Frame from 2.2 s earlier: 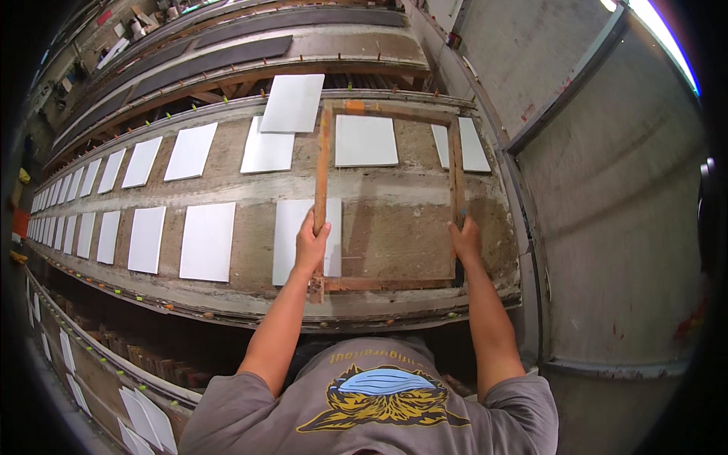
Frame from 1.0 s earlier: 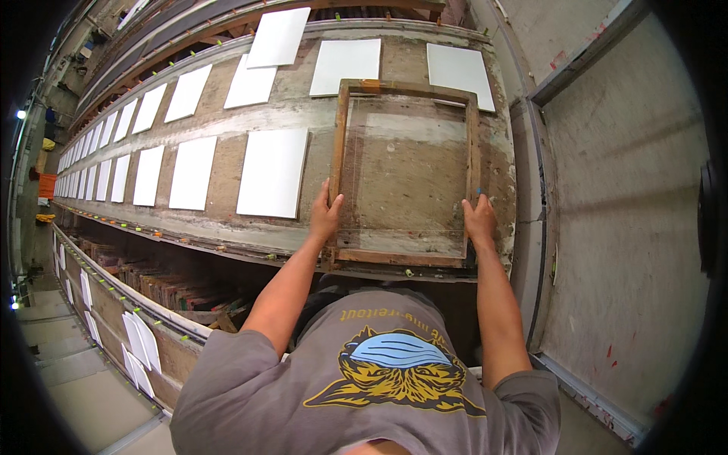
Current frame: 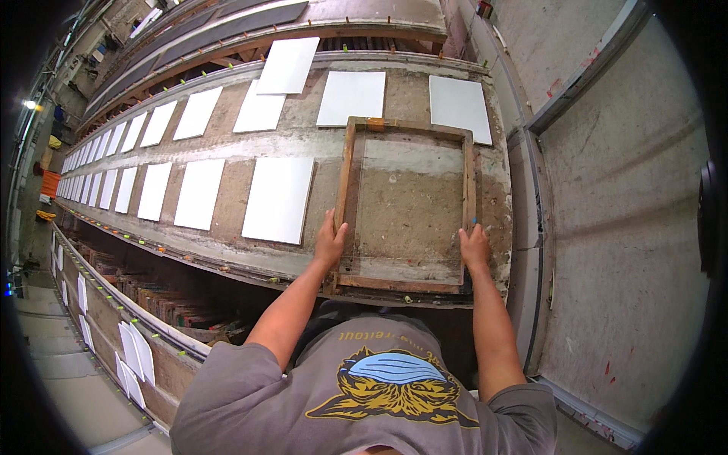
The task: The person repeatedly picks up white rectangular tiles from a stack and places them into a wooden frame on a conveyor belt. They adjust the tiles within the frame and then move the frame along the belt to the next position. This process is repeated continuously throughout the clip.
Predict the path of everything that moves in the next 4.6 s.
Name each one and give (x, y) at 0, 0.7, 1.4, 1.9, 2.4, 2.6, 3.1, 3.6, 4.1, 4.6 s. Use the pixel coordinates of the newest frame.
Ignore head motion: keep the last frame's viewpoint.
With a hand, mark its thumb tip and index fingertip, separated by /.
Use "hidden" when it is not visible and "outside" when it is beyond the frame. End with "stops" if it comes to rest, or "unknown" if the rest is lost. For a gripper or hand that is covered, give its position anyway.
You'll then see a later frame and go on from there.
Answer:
white rectangular tile: (288, 66) (288, 66) (288, 66) (287, 67) (285, 77) (309, 89) (403, 175) (400, 202) stops
left hand: (345, 224)/(332, 208) (337, 212)/(322, 195) (293, 128)/(288, 125) (283, 131)/(280, 128) (258, 117)/(257, 117) (290, 125)/(283, 115) (372, 209)/(361, 189) (373, 231)/(360, 213) (371, 231)/(357, 217) (368, 228)/(355, 219)
right hand: (461, 231)/(475, 228) (399, 201)/(416, 182) (298, 121)/(314, 113) (307, 91)/(316, 93) (336, 114)/(332, 116) (369, 122)/(373, 115) (433, 191)/(448, 178) (423, 218)/(440, 205) stops

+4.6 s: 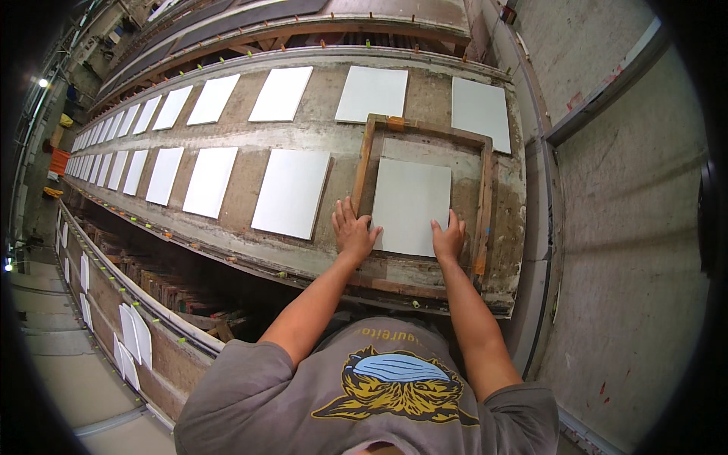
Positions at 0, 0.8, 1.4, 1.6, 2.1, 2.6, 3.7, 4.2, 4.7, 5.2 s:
left hand: (380, 228)/(368, 219) (382, 232)/(369, 224) (382, 233)/(369, 225) (382, 233)/(369, 225) (382, 233)/(369, 225) (381, 231)/(365, 207) (422, 240)/(409, 203) stops
right hand: (434, 222)/(452, 211) (434, 228)/(452, 216) (434, 228)/(452, 217) (435, 228)/(453, 217) (443, 228)/(451, 217) (444, 228)/(453, 215) (435, 169)/(439, 166) (428, 214)/(431, 220) (435, 215)/(437, 229) (445, 161)/(448, 175)

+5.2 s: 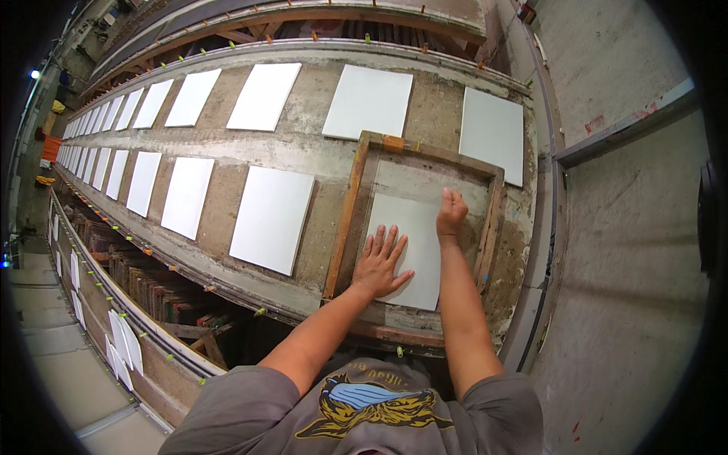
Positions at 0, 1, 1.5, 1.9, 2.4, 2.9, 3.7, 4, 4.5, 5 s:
wooden frame: (415, 237) (415, 237) (415, 237) (415, 237) (414, 239) (411, 229) (402, 225) (416, 234) (413, 248) (396, 269)
right hand: (449, 188)/(450, 205) (419, 268)/(426, 281) (424, 260)/(428, 271) (470, 266)/(492, 258) (467, 273)/(486, 263) (472, 272)/(493, 262) (478, 259)/(499, 242) (490, 252)/(508, 231) (492, 250)/(506, 227) (476, 243)/(483, 219)

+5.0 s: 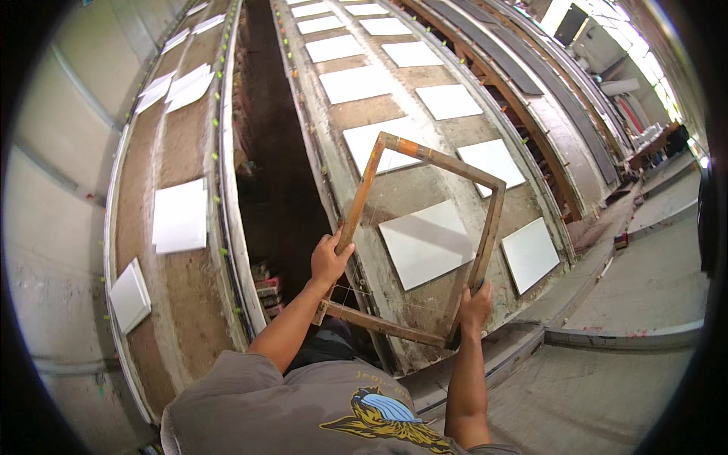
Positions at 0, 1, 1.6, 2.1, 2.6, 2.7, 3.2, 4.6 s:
wooden frame: (416, 241) (297, 283) (242, 339) (212, 374) (207, 383) (205, 383) (216, 377) (217, 372)
left hand: (352, 246)/(340, 228) (260, 327)/(243, 321) (248, 389)/(230, 390) (240, 417)/(230, 420) (237, 421)/(233, 426) (238, 420)/(236, 425) (248, 416)/(248, 423) (259, 406)/(252, 416)
right hand: (467, 286)/(485, 278) (382, 271)/(392, 249) (298, 283)/(292, 260) (230, 313)/(217, 297) (208, 321)/(192, 308) (205, 323)/(189, 310) (217, 323)/(203, 311) (223, 312)/(210, 302)

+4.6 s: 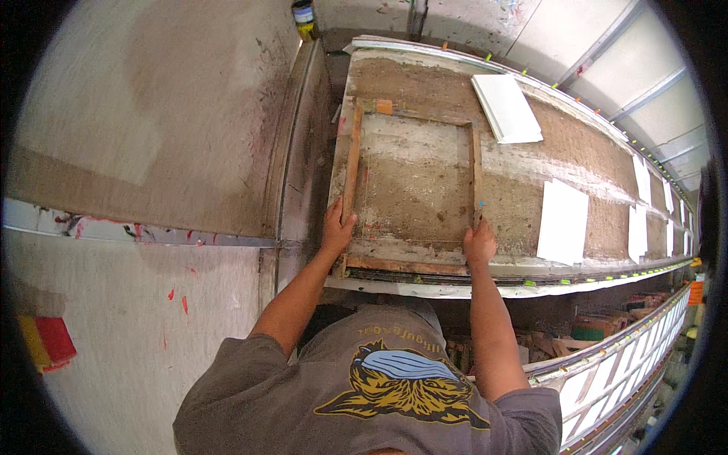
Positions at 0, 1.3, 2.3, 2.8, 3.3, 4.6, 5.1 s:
stack of white tiles: (506, 109) (506, 109) (503, 109) (511, 72) stops
white rectangular tile: (564, 222) (564, 222) (564, 222) (564, 222) (564, 222) (564, 219) (540, 189)
left hand: (354, 216)/(341, 196) (513, 240)/(507, 227) (492, 218)/(489, 179) (490, 220)/(486, 181) (491, 218)/(488, 177) (541, 244)/(531, 224) (536, 170)/(527, 157)
right hand: (468, 229)/(482, 217) (556, 238)/(578, 243) (514, 131)/(523, 140) (518, 101)/(523, 109) (520, 125)/(529, 131) (576, 240)/(579, 244) (567, 176)/(582, 161)

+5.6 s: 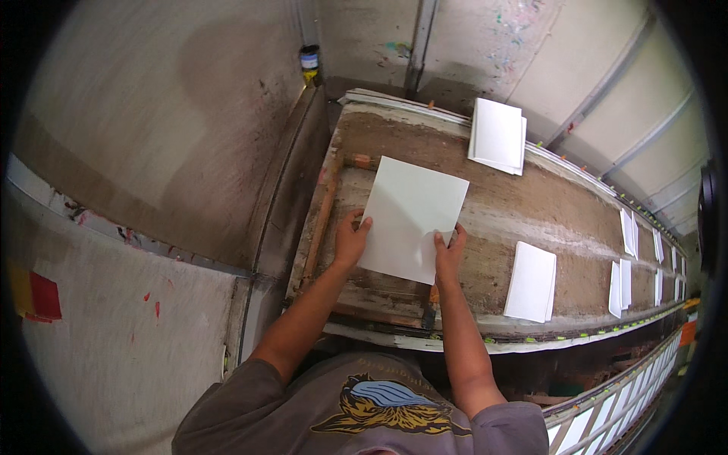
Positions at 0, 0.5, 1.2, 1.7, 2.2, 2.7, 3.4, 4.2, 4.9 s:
white rectangular tile: (412, 220) (384, 234) (376, 244) stops
left hand: (371, 217)/(365, 212) (340, 238)/(333, 223) (343, 255)/(332, 246) (342, 254)/(334, 248) (341, 253)/(333, 250) (340, 254)/(332, 249) (379, 250)/(376, 226) unknown
right hand: (438, 233)/(454, 223) (416, 238)/(429, 227) (405, 250)/(420, 241) (402, 251)/(420, 241) (399, 252)/(417, 242) (400, 252)/(418, 242) (392, 253)/(397, 234) (399, 210)/(403, 225) (386, 245)/(390, 258)

